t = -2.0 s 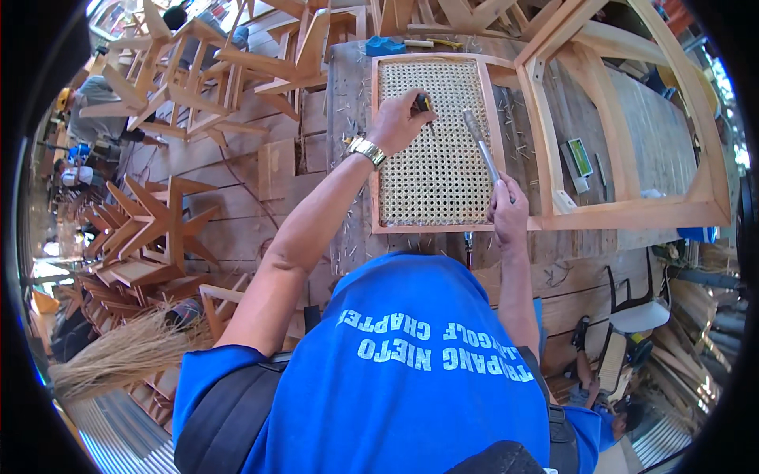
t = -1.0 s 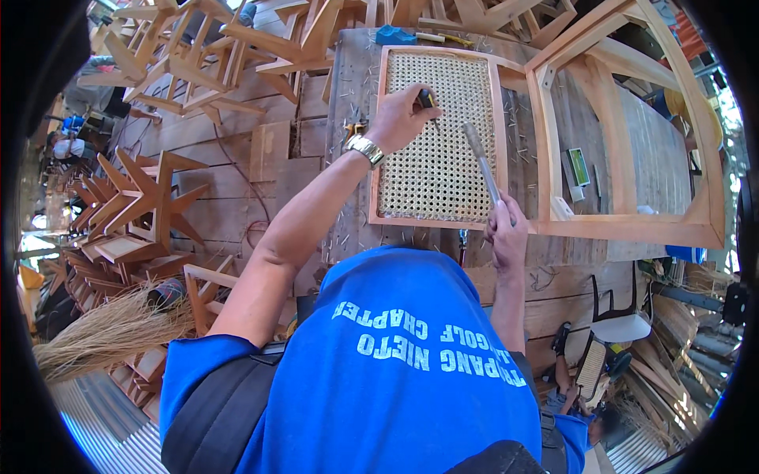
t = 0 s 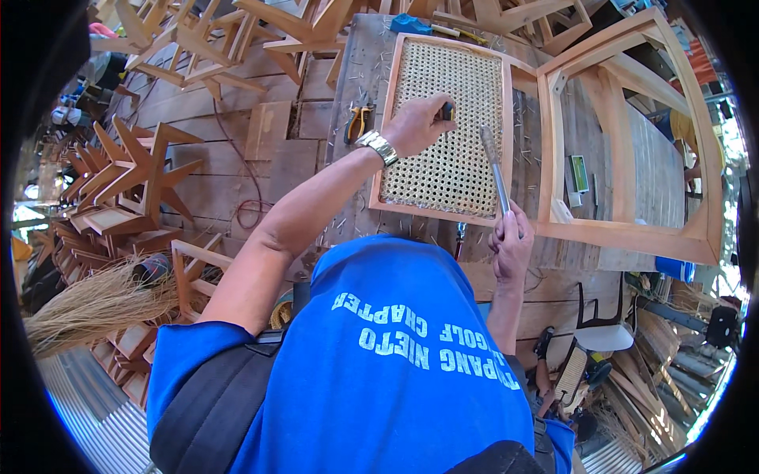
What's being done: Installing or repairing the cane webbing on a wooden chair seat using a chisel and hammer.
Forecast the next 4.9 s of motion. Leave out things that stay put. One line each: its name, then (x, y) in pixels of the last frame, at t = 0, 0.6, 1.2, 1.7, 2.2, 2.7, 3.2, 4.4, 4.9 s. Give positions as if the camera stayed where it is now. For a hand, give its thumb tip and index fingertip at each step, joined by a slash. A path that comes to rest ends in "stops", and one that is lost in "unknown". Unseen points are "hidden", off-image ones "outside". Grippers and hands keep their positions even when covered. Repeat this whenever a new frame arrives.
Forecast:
black and yellow screwdriver: (447, 114) (445, 120) (428, 108) (433, 99) (436, 88) (439, 104) (440, 96) (447, 122) (450, 132)
metal bar hammer: (498, 178) (491, 183) (448, 196) (445, 175) (454, 158) (516, 215) (494, 162) (505, 192) (503, 193)
left hand: (454, 126)/(451, 112) (453, 133)/(449, 119) (434, 116)/(431, 104) (442, 109)/(435, 94) (444, 94)/(436, 82) (449, 114)/(444, 100) (448, 104)/(444, 91) (453, 136)/(450, 121) (455, 143)/(453, 130)
right hand: (507, 211)/(502, 198) (499, 216)/(495, 203) (468, 222)/(465, 208) (458, 199)/(453, 186) (464, 183)/(460, 173) (521, 246)/(519, 233) (497, 191)/(494, 178) (513, 227)/(510, 213) (508, 227)/(506, 214)

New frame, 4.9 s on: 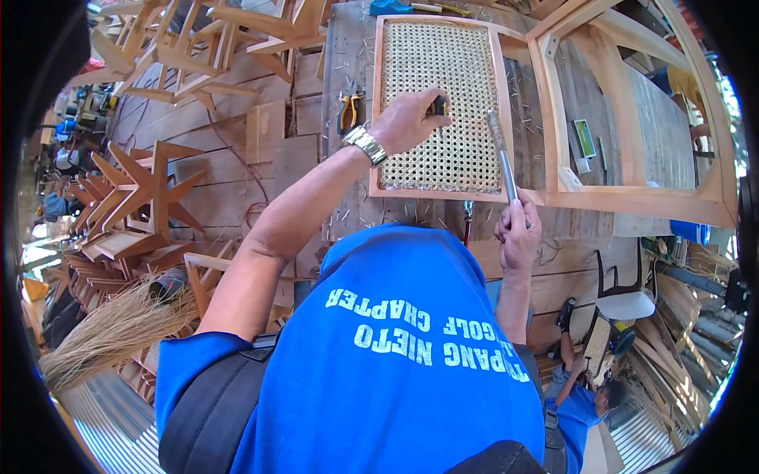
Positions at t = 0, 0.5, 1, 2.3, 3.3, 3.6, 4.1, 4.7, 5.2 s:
black and yellow screwdriver: (441, 109) (439, 119) (441, 120) (439, 130) (379, 99) (391, 70) (407, 22) (410, 20) (411, 17)
metal bar hammer: (505, 166) (476, 179) (502, 173) (501, 184) (521, 171) (496, 137) (486, 84) (442, 76) (432, 75)
left hand: (448, 120)/(445, 107) (447, 131)/(445, 115) (449, 131)/(445, 118) (445, 140)/(443, 127) (369, 90)/(367, 87) (397, 67)/(392, 61) (416, 25)/(406, 22) (422, 25)/(411, 17) (422, 21)/(413, 14)
right hand: (515, 201)/(511, 187) (504, 207)/(499, 196) (519, 207)/(511, 194) (514, 220)/(508, 207) (529, 208)/(524, 192) (502, 167)/(498, 156) (496, 113)/(489, 107) (454, 98)/(449, 92) (445, 86)/(442, 81)

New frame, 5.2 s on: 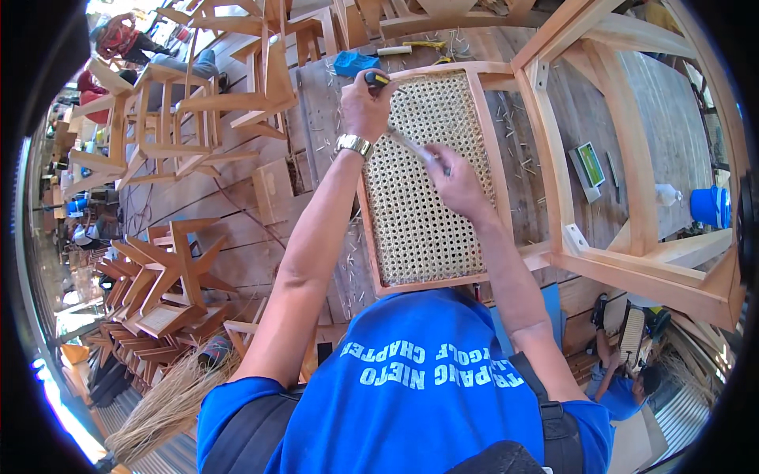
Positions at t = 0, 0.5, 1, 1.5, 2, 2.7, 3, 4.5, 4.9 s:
black and yellow screwdriver: (379, 81) (369, 111) (392, 104) (390, 129) (404, 128) (398, 116) (397, 112) (402, 100) (400, 97)
metal bar hammer: (416, 149) (512, 190) (453, 138) (488, 168) (480, 162) (491, 155) (493, 150) (477, 143) (470, 131)
left hand: (394, 83)/(381, 76) (382, 112)/(371, 104) (406, 110)/(395, 98) (407, 131)/(395, 122) (418, 135)/(408, 123) (412, 122)/(401, 114) (412, 120)/(401, 108) (416, 109)/(405, 97) (412, 105)/(402, 93)
right hand: (432, 162)/(429, 151) (522, 222)/(518, 206) (462, 165)/(458, 153) (497, 199)/(490, 186) (489, 194)/(483, 182) (496, 187)/(492, 177) (498, 184)/(493, 175) (485, 178)/(481, 166) (482, 162)/(479, 152)

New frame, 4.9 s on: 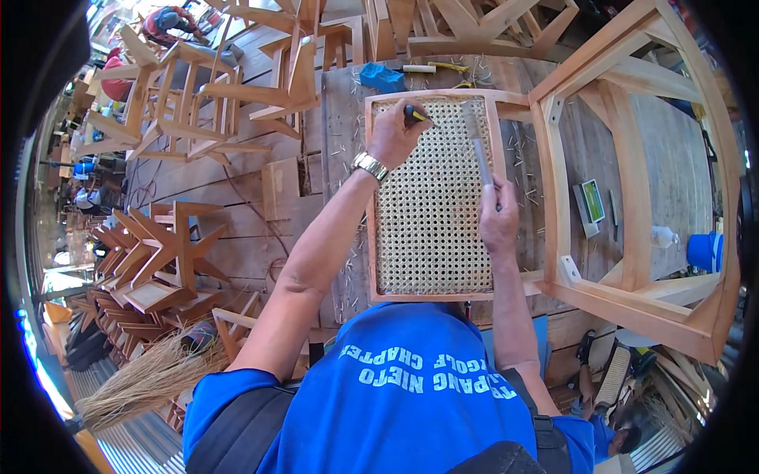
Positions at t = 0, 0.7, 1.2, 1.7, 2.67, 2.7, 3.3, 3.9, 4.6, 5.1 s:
black and yellow screwdriver: (417, 115) (413, 105) (400, 105) (405, 151) (416, 136) (419, 136) (424, 196) (455, 214) (448, 193) (442, 217)
metal bar hammer: (480, 155) (433, 180) (472, 155) (530, 232) (486, 184) (487, 182) (519, 241) (493, 270) (510, 258) (514, 270)
left hand: (429, 124)/(420, 111) (426, 113)/(412, 100) (416, 112)/(402, 101) (422, 159)/(410, 146) (430, 143)/(417, 133) (432, 143)/(419, 133) (437, 206)/(425, 192) (460, 231)/(445, 215) (462, 208)/(441, 192) (454, 234)/(435, 221)
right hand: (488, 187)/(486, 177) (448, 193)/(445, 183) (487, 187)/(483, 178) (538, 265)/(536, 250) (492, 212)/(489, 202) (491, 209)/(488, 199) (530, 276)/(524, 262) (516, 302)/(511, 289) (519, 291)/(514, 277) (522, 308)/(519, 293)

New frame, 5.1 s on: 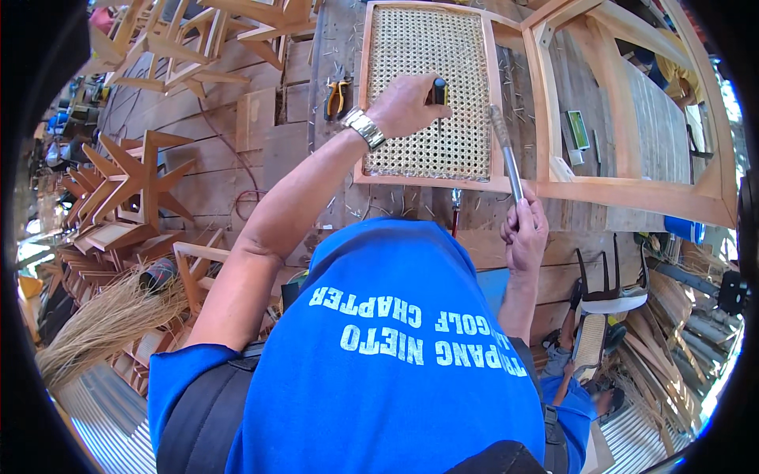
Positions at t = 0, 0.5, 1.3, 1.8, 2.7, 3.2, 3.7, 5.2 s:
black and yellow screwdriver: (440, 95) (443, 95) (411, 144) (420, 85) (432, 91) (434, 91) (435, 99) (430, 121)
metal bar hammer: (510, 161) (468, 175) (465, 199) (495, 153) (484, 145) (499, 146) (494, 155) (500, 176)
left hand: (451, 111)/(432, 99) (455, 113)/(436, 98) (418, 150)/(417, 134) (430, 96)/(422, 79) (440, 106)/(431, 88) (444, 109)/(434, 90) (445, 117)/(437, 97) (437, 137)/(434, 119)
right hand: (520, 201)/(515, 187) (498, 208)/(494, 197) (491, 231)/(489, 216) (507, 190)/(501, 179) (499, 178)/(494, 167) (508, 181)/(501, 171) (504, 188)/(499, 178) (510, 214)/(504, 201)

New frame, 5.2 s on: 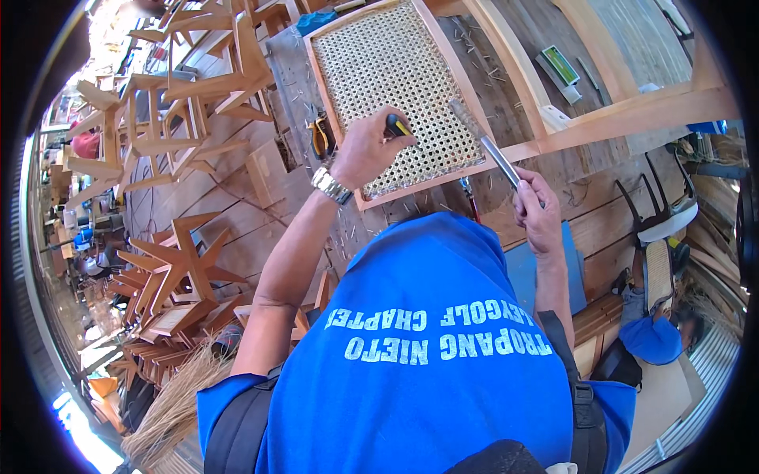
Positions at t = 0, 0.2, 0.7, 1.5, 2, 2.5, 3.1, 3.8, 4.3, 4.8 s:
black and yellow screwdriver: (401, 128) (404, 126) (358, 117) (386, 88) (406, 85) (405, 102) (391, 87) (382, 64) (385, 55) (385, 53)
metal bar hammer: (493, 150) (476, 172) (505, 160) (492, 124) (484, 116) (468, 147) (478, 118) (468, 110) (478, 101) (464, 90)
left hand: (414, 140)/(405, 124) (415, 140)/(406, 125) (378, 128)/(366, 118) (401, 97)/(387, 88) (416, 96)/(402, 85) (418, 111)/(402, 100) (407, 96)/(389, 85) (401, 75)/(381, 72) (401, 65)/(381, 57) (401, 61)/(379, 54)
right hand: (517, 185)/(508, 173) (509, 190)/(498, 180) (520, 195)/(512, 181) (514, 155)/(506, 143) (501, 149)/(494, 139) (506, 164)/(496, 154) (501, 147)/(490, 137) (495, 139)/(485, 130) (500, 130)/(491, 123) (483, 121)/(475, 115)

